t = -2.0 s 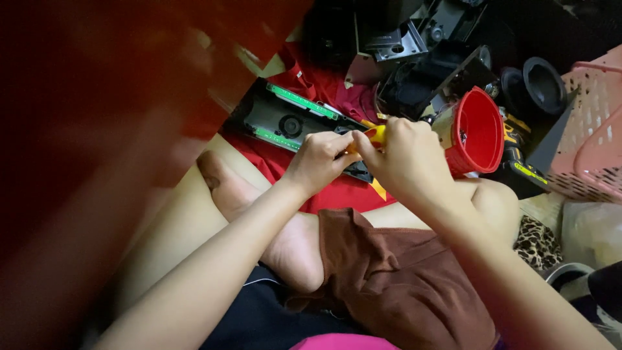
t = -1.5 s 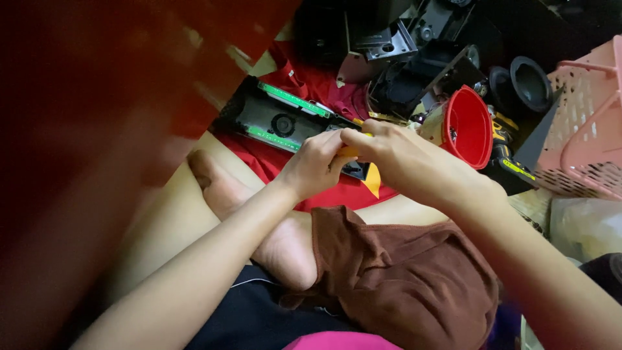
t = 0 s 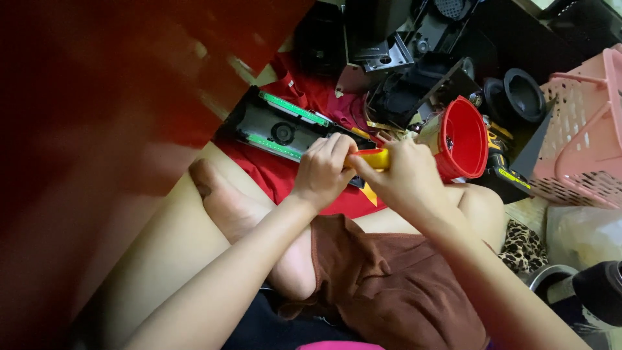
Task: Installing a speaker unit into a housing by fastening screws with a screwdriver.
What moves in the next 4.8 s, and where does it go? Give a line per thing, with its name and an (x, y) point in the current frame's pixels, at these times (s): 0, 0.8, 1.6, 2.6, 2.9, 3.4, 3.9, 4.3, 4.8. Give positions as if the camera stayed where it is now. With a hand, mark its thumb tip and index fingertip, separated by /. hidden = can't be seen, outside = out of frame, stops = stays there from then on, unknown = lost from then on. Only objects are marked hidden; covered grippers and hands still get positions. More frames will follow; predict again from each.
yellow and red screwdriver: (369, 158) (364, 157) (354, 159) (361, 159) (359, 153) (326, 120) (271, 119) (285, 122) (313, 128)
left hand: (351, 157)/(353, 154) (353, 159)/(357, 150) (352, 162)/(352, 152) (351, 171)/(356, 153) (358, 168)/(353, 151) (345, 132)/(332, 127) (306, 130)/(291, 123) (314, 138)/(299, 130) (333, 146)/(315, 139)
right hand: (354, 163)/(383, 162) (360, 163)/(376, 156) (361, 166)/(353, 148) (364, 169)/(379, 168) (359, 143)/(390, 153) (369, 154)/(378, 138) (326, 161)/(326, 158) (315, 158)/(323, 165) (378, 142)/(380, 137)

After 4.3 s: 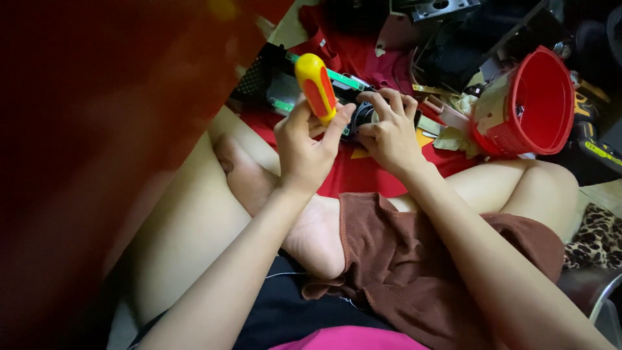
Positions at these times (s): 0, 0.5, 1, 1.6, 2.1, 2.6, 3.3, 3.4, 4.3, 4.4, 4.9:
yellow and red screwdriver: (319, 92) (361, 100) (414, 126) (436, 160) (418, 185) (460, 215) stops
red plastic tub of screws: (527, 104) (527, 104) (527, 104) (527, 104) (537, 107) (496, 99) (466, 124) (465, 125) (466, 130) (472, 135) (482, 139)
left hand: (353, 110)/(335, 100) (376, 119)/(354, 110) (394, 144)/(376, 131) (393, 173)/(387, 159) (373, 185)/(377, 176) (458, 137)/(432, 122) (432, 167)/(413, 146) (429, 167)/(412, 148) (426, 168)/(409, 149) (429, 183)/(410, 151) (456, 188)/(416, 151)
right hand: (356, 131)/(364, 140) (433, 112)/(435, 106) (508, 142)/(501, 127) (548, 135)/(610, 111) (524, 162)/(521, 138) (508, 202)/(490, 191) (489, 237)/(469, 225) (486, 234)/(466, 224) (473, 233)/(453, 225) (453, 254)/(450, 227) (424, 200)/(426, 192)

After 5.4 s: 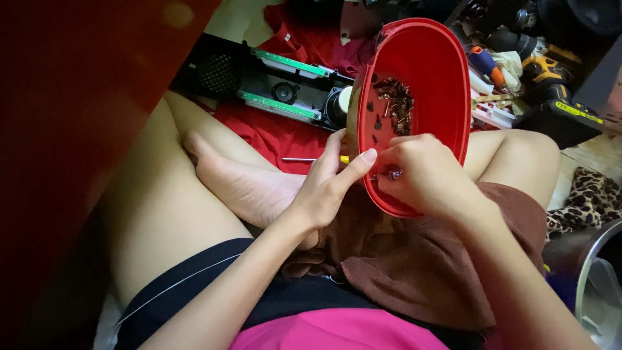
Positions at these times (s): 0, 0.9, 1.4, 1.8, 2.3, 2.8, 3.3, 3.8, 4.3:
red plastic tub of screws: (412, 109) (415, 123) (477, 79) (485, 64) (467, 61) stops
small screw: hidden hidden hidden hidden (349, 142) (352, 154) (345, 143) (350, 155) (355, 167)
left hand: (381, 153)/(361, 130) (373, 161)/(366, 133) (327, 134)/(343, 131) (357, 154)/(361, 152) (350, 134)/(355, 150) (354, 150)/(358, 161) (344, 140)/(351, 154) (353, 146)/(354, 164) (360, 155)/(356, 174)
right hand: (377, 182)/(389, 176) (462, 172)/(459, 171) (508, 122)/(509, 130) (514, 95)/(509, 102) (346, 145)/(357, 143) (347, 159)/(358, 146) (345, 149)/(342, 144) (349, 167)/(355, 152) (350, 177)/(355, 164)

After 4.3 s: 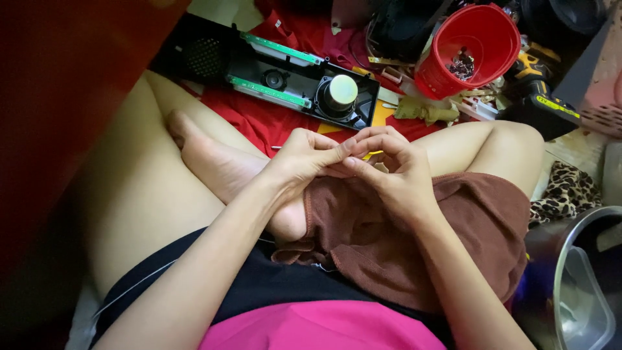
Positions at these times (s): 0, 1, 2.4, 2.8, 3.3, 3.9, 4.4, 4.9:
left hand: (355, 141)/(350, 161) (352, 143)/(349, 147) (342, 114)/(335, 76) (341, 113)/(335, 77) (340, 112)/(335, 82) (337, 115)/(331, 80) (340, 116)/(332, 80) (342, 118)/(334, 81)
right hand: (345, 162)/(350, 149) (348, 153)/(349, 146) (340, 139)/(342, 139) (337, 144)/(338, 144) (336, 144)/(335, 144) (342, 137)/(340, 137) stops

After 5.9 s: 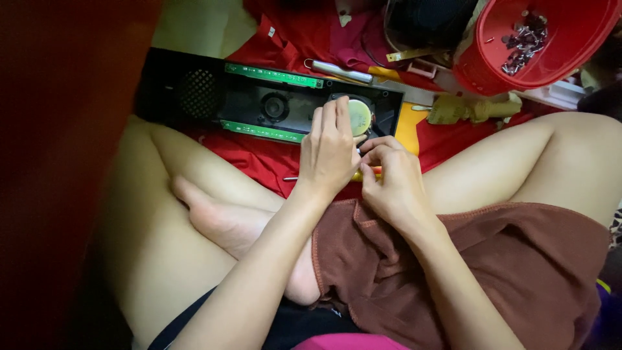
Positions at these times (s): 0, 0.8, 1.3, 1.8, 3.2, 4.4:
left hand: (365, 135)/(344, 96) (331, 124)/(325, 115) (304, 140)/(326, 151) (298, 147)/(313, 128) (274, 104)/(295, 116) (313, 158)/(307, 74)
right hand: (361, 170)/(364, 170) (363, 161)/(363, 157) (300, 193)/(296, 195) (338, 192)/(330, 187) (384, 138)/(384, 124) (341, 139)/(364, 120)

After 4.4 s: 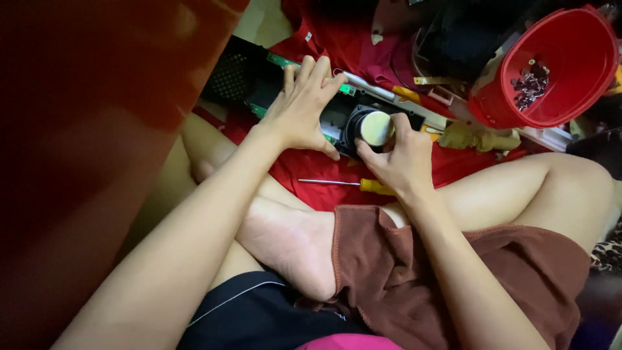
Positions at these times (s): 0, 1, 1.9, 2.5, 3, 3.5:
right hand: (363, 140)/(386, 125) (350, 135)/(389, 120) (348, 135)/(385, 122) (350, 139)/(385, 116) (354, 151)/(397, 128) (390, 180)/(409, 174)

